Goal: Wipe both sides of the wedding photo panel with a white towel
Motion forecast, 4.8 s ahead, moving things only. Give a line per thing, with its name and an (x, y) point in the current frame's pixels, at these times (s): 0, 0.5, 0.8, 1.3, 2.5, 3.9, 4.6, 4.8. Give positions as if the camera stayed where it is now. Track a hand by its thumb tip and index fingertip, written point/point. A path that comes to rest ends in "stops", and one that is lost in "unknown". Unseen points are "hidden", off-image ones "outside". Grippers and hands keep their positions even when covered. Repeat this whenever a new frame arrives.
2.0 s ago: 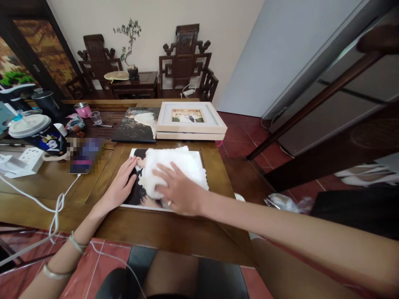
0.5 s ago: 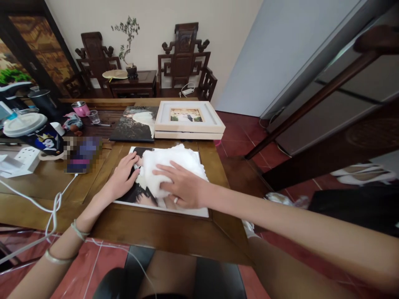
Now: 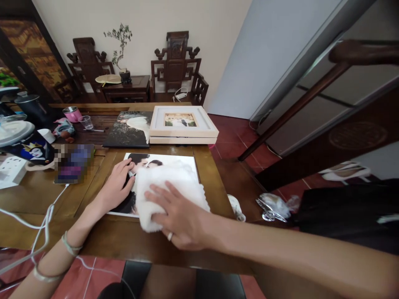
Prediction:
white towel: (170, 195) (178, 163) (169, 198) (177, 160) (192, 187) (175, 164) (163, 178) (164, 160)
right hand: (164, 230)/(152, 218) (174, 183)/(164, 180) (161, 232)/(150, 222) (170, 178)/(162, 174) (188, 215)/(178, 213) (170, 178)/(163, 177) (156, 199)/(147, 193) (153, 175)/(148, 173)

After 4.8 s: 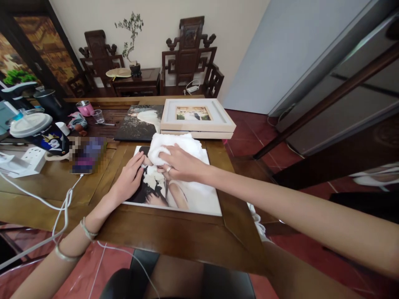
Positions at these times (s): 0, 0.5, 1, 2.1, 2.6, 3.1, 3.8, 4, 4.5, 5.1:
white towel: (177, 153) (177, 190) (161, 174) (198, 153) (191, 193) (207, 163) (204, 152) (206, 182) (204, 153) (200, 201)
left hand: (144, 167)/(147, 156) (142, 167)/(148, 156) (131, 158)/(136, 146) (143, 167)/(148, 159) (144, 167)/(148, 157) (146, 166)/(149, 157) stops
right hand: (165, 168)/(159, 166) (171, 221)/(160, 212) (154, 201)/(144, 197) (186, 149)/(184, 154) (192, 221)/(181, 219) (201, 180)/(194, 181) (196, 165)/(191, 166) (200, 214)/(189, 212) (196, 164)/(190, 165) (193, 232)/(183, 226)

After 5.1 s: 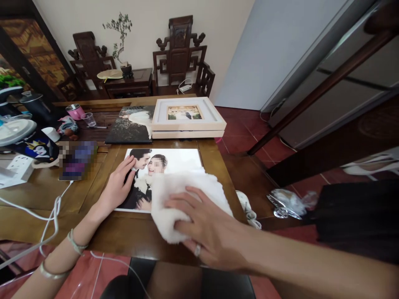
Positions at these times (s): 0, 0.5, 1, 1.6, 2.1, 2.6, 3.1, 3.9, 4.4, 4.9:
white towel: (188, 204) (190, 178) (189, 161) (176, 209) (174, 163) (166, 169) (163, 203) (149, 180) (171, 168) (155, 156)
left hand: (136, 171)/(138, 160) (135, 171)/(137, 160) (135, 171)/(137, 161) (134, 172)/(137, 160) (134, 171)/(137, 160) (134, 171)/(137, 160) (133, 170)/(137, 159) (113, 162)/(124, 151) (131, 168)/(137, 162) (134, 174)/(135, 163)
right hand: (182, 238)/(172, 232) (179, 202)/(171, 199) (178, 167)/(176, 170) (168, 243)/(156, 235) (159, 178)/(155, 178) (152, 185)/(150, 184) (140, 239)/(138, 229) (135, 212)/(129, 206) (154, 174)/(153, 180) (139, 149)/(141, 158)

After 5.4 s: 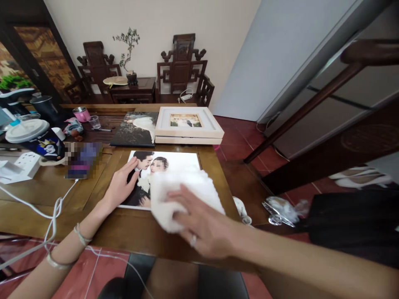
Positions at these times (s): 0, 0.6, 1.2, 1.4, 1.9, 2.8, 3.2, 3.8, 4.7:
white towel: (186, 199) (190, 158) (191, 175) (194, 157) (183, 203) (169, 187) (170, 159) (172, 163) (181, 164)
right hand: (179, 225)/(171, 222) (179, 164)/(176, 166) (182, 185)/(179, 187) (183, 161)/(183, 165) (176, 231)/(165, 226) (157, 211)/(152, 206) (156, 174)/(151, 173) (156, 169)/(153, 170) (168, 170)/(165, 176)

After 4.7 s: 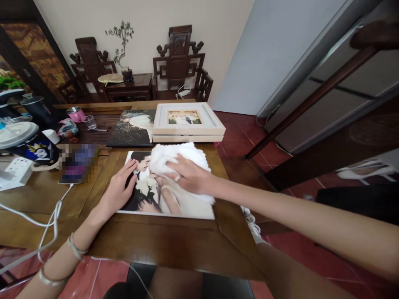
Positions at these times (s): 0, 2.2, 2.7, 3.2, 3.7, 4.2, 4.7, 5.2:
white towel: (181, 166) (296, 191) (360, 100) (209, 174) (201, 178) (201, 181) (201, 179) (200, 176)
wedding photo panel: (165, 183) (205, 161) (155, 178) (159, 188) (161, 185) stops
left hand: (138, 176)/(140, 164) (158, 195)/(173, 196) (110, 177)/(121, 174) (125, 172)/(131, 173) (135, 175)/(120, 183) (129, 185)/(124, 174) (138, 174)/(137, 162) (139, 174)/(139, 162)
right hand: (167, 173)/(164, 179) (271, 131)/(280, 107) (342, 100)/outside (200, 194)/(183, 196) (193, 199)/(180, 199) (196, 201)/(177, 200) (192, 198)/(179, 198) (195, 193)/(181, 196)

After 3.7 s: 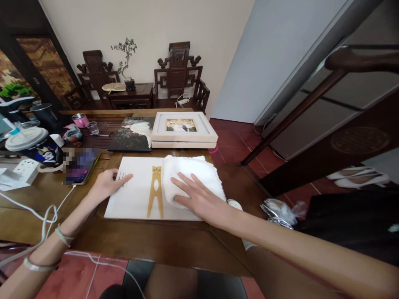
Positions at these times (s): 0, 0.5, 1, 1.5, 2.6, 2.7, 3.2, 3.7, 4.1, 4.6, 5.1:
white towel: (192, 180) (191, 183) (192, 181) (191, 179) (187, 165) (189, 174) (185, 167) (181, 198) (171, 168) (165, 185) (164, 198)
left hand: (133, 177)/(120, 184) (128, 186)/(124, 176) (137, 176)/(136, 166) (137, 176)/(138, 165) (139, 178)/(137, 165) (138, 178)/(137, 165) (134, 175)/(137, 165) stops
right hand: (185, 199)/(173, 199) (187, 201)/(170, 200) (184, 198)/(172, 198) (186, 194)/(174, 196) (187, 182)/(169, 178) (186, 198)/(167, 194) (184, 183)/(167, 179) (178, 223)/(153, 212) (162, 182)/(149, 178) (153, 209)/(139, 203) (154, 224)/(140, 219)

